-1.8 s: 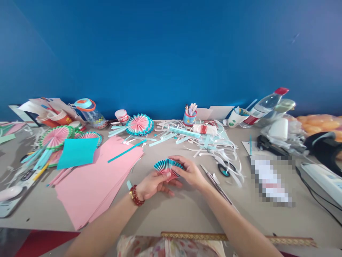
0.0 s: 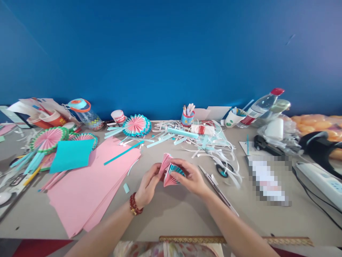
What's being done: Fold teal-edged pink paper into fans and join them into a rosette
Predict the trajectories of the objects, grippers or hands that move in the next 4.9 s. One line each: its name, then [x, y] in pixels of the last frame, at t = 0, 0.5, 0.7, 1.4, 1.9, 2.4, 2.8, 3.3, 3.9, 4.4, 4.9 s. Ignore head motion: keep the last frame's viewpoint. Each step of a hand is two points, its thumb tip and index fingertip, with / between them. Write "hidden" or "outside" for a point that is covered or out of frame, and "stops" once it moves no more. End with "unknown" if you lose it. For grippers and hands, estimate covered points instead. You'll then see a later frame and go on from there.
teal-edged pink paper fan: [165, 163] [165, 163] [164, 165] [164, 166] [164, 166] [163, 166] [163, 166] [163, 165] [163, 165] [159, 160] [164, 170]
teal-edged pink paper fan: [173, 176] [174, 176] [177, 170] [176, 170] [176, 170] [177, 170] [177, 170] [177, 170] [176, 172] [177, 169] [175, 172]
left hand: [163, 173]/[169, 168] [165, 172]/[167, 168] [166, 174]/[169, 168] [169, 175]/[169, 169] [170, 176]/[170, 169] [171, 177]/[169, 169] [171, 176]/[169, 168] [169, 174]/[168, 167] [168, 173]/[168, 163] [161, 167]/[165, 166] [166, 174]/[169, 176]
right hand: [172, 173]/[169, 161] [172, 174]/[168, 162] [176, 167]/[173, 157] [173, 167]/[171, 157] [173, 167]/[170, 158] [174, 168]/[171, 157] [174, 168]/[171, 157] [174, 167]/[171, 157] [173, 169]/[170, 159] [175, 166]/[173, 155] [173, 169]/[170, 159]

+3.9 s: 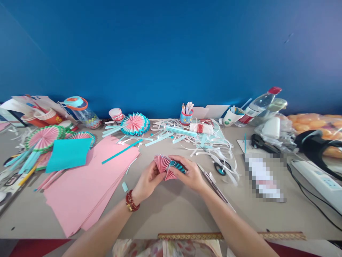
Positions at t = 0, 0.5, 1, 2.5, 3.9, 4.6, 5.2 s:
teal-edged pink paper fan: [161, 163] [157, 158] [163, 169] [157, 167] [161, 169] stops
left hand: [167, 172]/[166, 162] [159, 165]/[163, 165] [164, 172]/[167, 174] [164, 171]/[172, 184] [168, 173]/[176, 182] [170, 176]/[178, 182] [171, 178]/[178, 183]

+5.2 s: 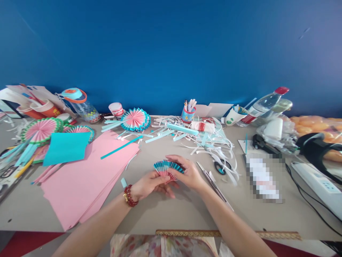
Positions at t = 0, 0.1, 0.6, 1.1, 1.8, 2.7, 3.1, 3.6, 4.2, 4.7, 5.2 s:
teal-edged pink paper fan: [161, 168] [161, 168] [161, 168] [161, 168] [162, 168] [161, 167] [164, 176] [165, 180] [164, 179] [163, 175] [162, 172]
teal-edged pink paper fan: [173, 169] [173, 169] [173, 169] [173, 169] [175, 171] [174, 168] [173, 176] [174, 182] [173, 179] [172, 175] [172, 180]
left hand: [171, 176]/[177, 181] [171, 176]/[177, 181] [170, 175]/[177, 181] [170, 175]/[177, 181] [170, 175]/[176, 181] [168, 175]/[176, 183] [172, 188]/[182, 195] [171, 193]/[181, 204] [171, 190]/[180, 202] [169, 186]/[180, 196] [165, 178]/[177, 192]
right hand: [169, 169]/[166, 157] [169, 169]/[166, 157] [169, 169]/[166, 158] [168, 169]/[166, 158] [177, 161]/[168, 155] [173, 177]/[165, 167] [174, 187]/[163, 167] [179, 192]/[167, 172] [175, 186]/[174, 171] [175, 181]/[173, 170] [176, 182]/[179, 173]

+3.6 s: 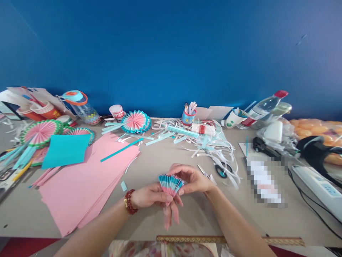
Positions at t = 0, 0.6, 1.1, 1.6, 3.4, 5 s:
teal-edged pink paper fan: [166, 184] [165, 183] [164, 179] [163, 175] hidden [165, 194]
teal-edged pink paper fan: [176, 186] [174, 183] [174, 179] [174, 184] [163, 180] [178, 173]
left hand: [173, 198]/[182, 209] [172, 195]/[182, 207] [170, 190]/[182, 200] [166, 182]/[178, 196] unknown
right hand: [181, 197]/[169, 176] [177, 190]/[175, 175] [176, 185]/[175, 173] [178, 186]/[181, 177] [164, 192]/[162, 185] [168, 178]/[170, 177]

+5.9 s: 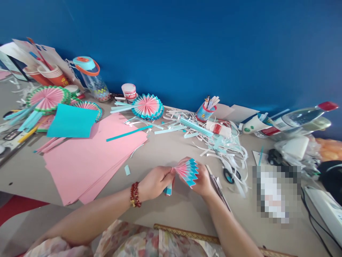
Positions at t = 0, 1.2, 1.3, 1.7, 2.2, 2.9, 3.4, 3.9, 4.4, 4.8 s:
teal-edged pink paper fan: [169, 187] [169, 187] [169, 186] [171, 187] [171, 189] [175, 195] [174, 197] [175, 196] [177, 193] [177, 192]
teal-edged pink paper fan: [188, 172] [180, 181] [179, 179] [179, 184] [179, 185] [184, 198] [182, 199] [186, 195] [191, 190] [192, 190]
left hand: [177, 170]/[173, 186] [175, 171]/[174, 183] [175, 170]/[176, 184] [176, 171]/[177, 181] [176, 173]/[176, 186] [177, 181]/[176, 184] [177, 182]/[176, 186] [178, 182]/[174, 189] [181, 176]/[182, 189] [182, 176]/[187, 182]
right hand: [180, 172]/[180, 177] [181, 174]/[171, 170] [182, 174]/[170, 169] [186, 180]/[170, 168] [184, 185]/[170, 171] [181, 180]/[178, 177] [177, 179]/[179, 177] [178, 178]/[181, 176] [180, 175]/[181, 174] [180, 174]/[181, 173]

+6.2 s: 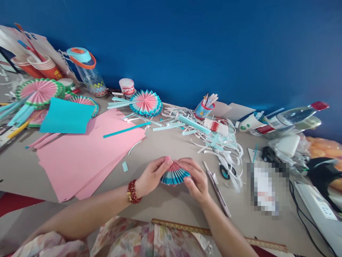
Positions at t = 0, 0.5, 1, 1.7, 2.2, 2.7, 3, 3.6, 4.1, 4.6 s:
teal-edged pink paper fan: [169, 174] [167, 172] [165, 169] [166, 168] [166, 169] [171, 182] [171, 186] [170, 187] [173, 168] [175, 161]
teal-edged pink paper fan: [180, 173] [174, 171] [169, 169] [170, 169] [170, 170] [173, 180] [173, 183] [173, 184] [178, 184] [177, 179]
left hand: [173, 160]/[173, 169] [169, 158]/[172, 165] [166, 156]/[171, 156] [168, 155]/[175, 157] [173, 160]/[175, 164] [178, 171]/[176, 182] [178, 178]/[174, 186] [178, 180]/[170, 188] [170, 157]/[178, 163] [170, 159]/[172, 154]
right hand: [184, 178]/[175, 162] [172, 183]/[170, 161] [167, 179]/[166, 159] [167, 178]/[165, 161] [165, 179]/[165, 163] [182, 173]/[176, 162] [179, 173]/[176, 172] [178, 172]/[178, 176] [187, 170]/[185, 168] [187, 170]/[188, 165]

